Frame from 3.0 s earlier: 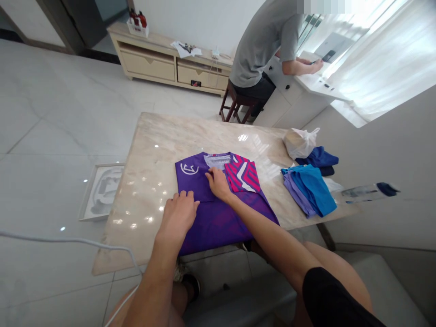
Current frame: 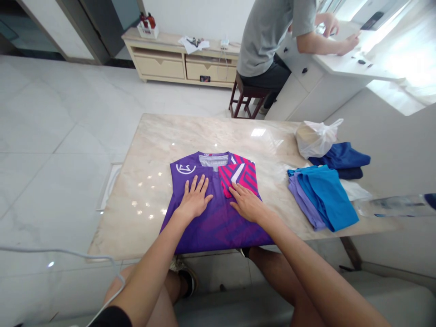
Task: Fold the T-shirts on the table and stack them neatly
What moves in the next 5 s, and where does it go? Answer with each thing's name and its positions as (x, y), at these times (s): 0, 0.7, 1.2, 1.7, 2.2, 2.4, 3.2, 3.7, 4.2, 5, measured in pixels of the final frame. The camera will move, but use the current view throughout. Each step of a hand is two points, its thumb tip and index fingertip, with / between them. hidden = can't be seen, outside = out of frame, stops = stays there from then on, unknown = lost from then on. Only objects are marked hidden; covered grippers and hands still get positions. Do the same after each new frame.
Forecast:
purple T-shirt with pink-striped sleeve: (216, 200) (215, 201) (213, 206) (210, 211) (214, 217) (213, 217) (214, 169) (212, 184) (216, 190) (207, 185)
left hand: (210, 195)/(208, 180) (192, 196)/(191, 181) (188, 188)/(189, 177) (192, 177)/(186, 163) (190, 191)/(185, 189) (187, 188)/(182, 185) (181, 135)/(174, 134) (167, 201)/(178, 197) (194, 210)/(198, 207) (205, 206)/(208, 208)
right hand: (231, 202)/(227, 188) (238, 191)/(234, 183) (249, 189)/(242, 186) (242, 184)/(245, 169) (246, 189)/(244, 183) (250, 185)/(249, 182) (257, 137)/(255, 137) (259, 188)/(252, 188) (262, 194)/(264, 191) (241, 196)/(243, 196)

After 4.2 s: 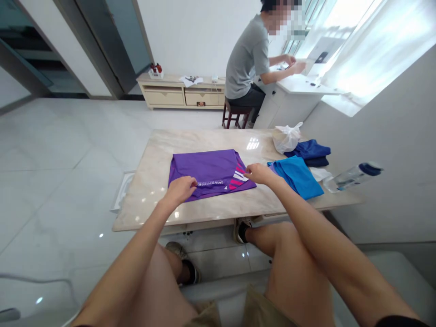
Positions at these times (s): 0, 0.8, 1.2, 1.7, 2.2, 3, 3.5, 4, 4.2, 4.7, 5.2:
purple T-shirt with pink-striped sleeve: (209, 174) (203, 173) (203, 173) (205, 172) (206, 174) (203, 173) (203, 175) (206, 177) (206, 180) (201, 188) (198, 186)
left hand: (193, 187)/(197, 186) (202, 187)/(204, 190) (205, 187)/(206, 189) (185, 182)/(186, 182) (177, 188)/(176, 189) (210, 181)/(213, 178) (223, 185)/(219, 176) (218, 191)/(218, 181) (215, 196)/(215, 185) (210, 197)/(209, 195) (234, 197)/(228, 190)
right hand: (244, 175)/(247, 174) (230, 180)/(232, 181) (225, 180)/(228, 178) (251, 164)/(249, 165) (246, 175)/(250, 177) (238, 173)/(240, 174) (243, 175)/(242, 177) (242, 177)/(245, 183) (242, 177)/(245, 185) (236, 183)/(243, 188) (236, 187)/(242, 187)

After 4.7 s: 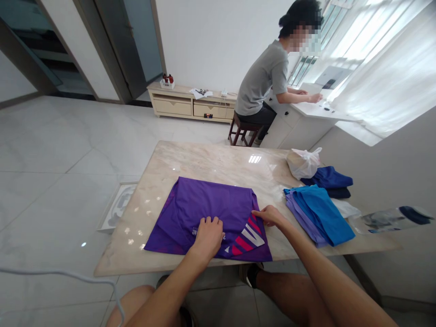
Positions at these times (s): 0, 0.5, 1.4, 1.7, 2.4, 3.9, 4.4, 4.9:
purple T-shirt with pink-striped sleeve: (210, 216) (207, 216) (211, 221) (212, 223) (200, 219) (196, 220) (197, 223) (195, 224)
left hand: (222, 233)/(220, 227) (253, 236)/(245, 225) (257, 233)/(259, 236) (252, 231)/(253, 235) (216, 225)/(214, 225) (165, 226)/(165, 223) (167, 237)/(162, 236) (173, 208)/(175, 210)
right hand: (251, 213)/(259, 221) (252, 220)/(261, 222) (253, 200)/(256, 210) (256, 196)/(257, 202) (224, 184)/(222, 192) (227, 188)/(226, 189) (225, 208)/(227, 212) (213, 214)/(219, 222)

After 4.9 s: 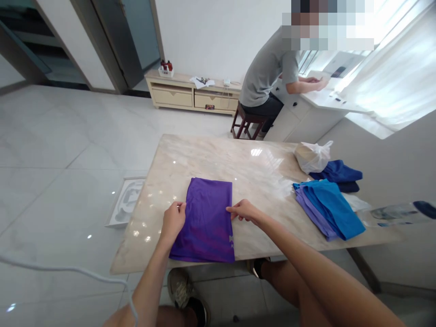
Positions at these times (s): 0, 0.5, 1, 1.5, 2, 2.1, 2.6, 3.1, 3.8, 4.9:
purple T-shirt with pink-striped sleeve: (206, 220) (210, 216) (215, 192) (216, 193) (212, 194) (213, 193) (219, 191) (223, 213) (222, 211) (222, 215)
left hand: (184, 204)/(185, 206) (198, 202)/(196, 205) (193, 188)/(190, 185) (191, 187)/(188, 185) (187, 186)/(184, 185) (186, 186)/(184, 185) (192, 192)/(190, 195) (193, 204)/(191, 203) (211, 237)/(205, 231) (200, 204)/(200, 207)
right hand: (224, 210)/(231, 217) (228, 204)/(235, 209) (243, 177)/(241, 181) (243, 171)/(241, 175) (238, 177)/(236, 175) (239, 176)/(238, 174) (247, 172)/(248, 174) (249, 181)/(246, 174) (235, 194)/(241, 191) (230, 198)/(232, 199)

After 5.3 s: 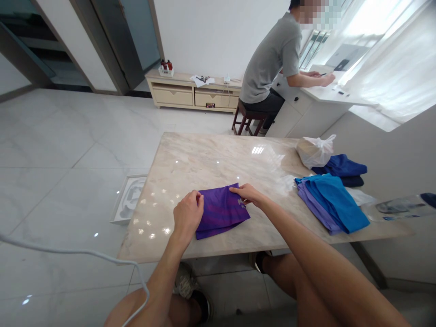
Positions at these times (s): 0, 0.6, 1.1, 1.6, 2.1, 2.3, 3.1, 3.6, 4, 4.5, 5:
purple T-shirt with pink-striped sleeve: (221, 210) (220, 208) (224, 204) (356, 216) (401, 170) (347, 201) (347, 201) (347, 201) (351, 196) (252, 164) (226, 187)
left hand: (200, 196)/(201, 199) (199, 195)/(200, 197) (206, 189)/(206, 191) (248, 199)/(242, 195) (249, 197)/(240, 194) (251, 197)/(242, 195) (253, 202)/(245, 205) (260, 207)/(252, 209) (250, 205)/(243, 206) (219, 181)/(221, 185) (220, 193)/(219, 196)
right hand: (228, 189)/(234, 196) (229, 189)/(232, 195) (232, 181)/(230, 184) (371, 189)/(369, 191) outside (375, 226)/(377, 226) (312, 190)/(315, 178) (325, 194)/(334, 189) (358, 176)/(357, 183) (295, 153)/(283, 158) (266, 193)/(271, 196)

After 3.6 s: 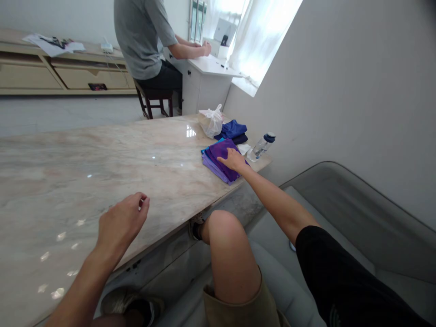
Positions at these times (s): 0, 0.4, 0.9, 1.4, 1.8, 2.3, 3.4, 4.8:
purple T-shirt with pink-striped sleeve: (224, 158) (226, 154) (68, 161) (107, 194) (143, 208) (144, 208) (111, 205) (140, 215)
left hand: (146, 198)/(145, 203) (128, 203)/(130, 206) (65, 196)/(89, 196) (97, 204)/(95, 210) (139, 233)/(145, 232) (133, 225)/(136, 209) (51, 223)/(14, 206) (129, 212)/(115, 197)
right hand: (219, 158)/(225, 151) (225, 137)/(228, 142) (119, 131)/(126, 140) (164, 179)/(170, 179) (163, 194)/(162, 190) (151, 191)/(146, 190) (168, 161)/(170, 162) (160, 187)/(163, 180)

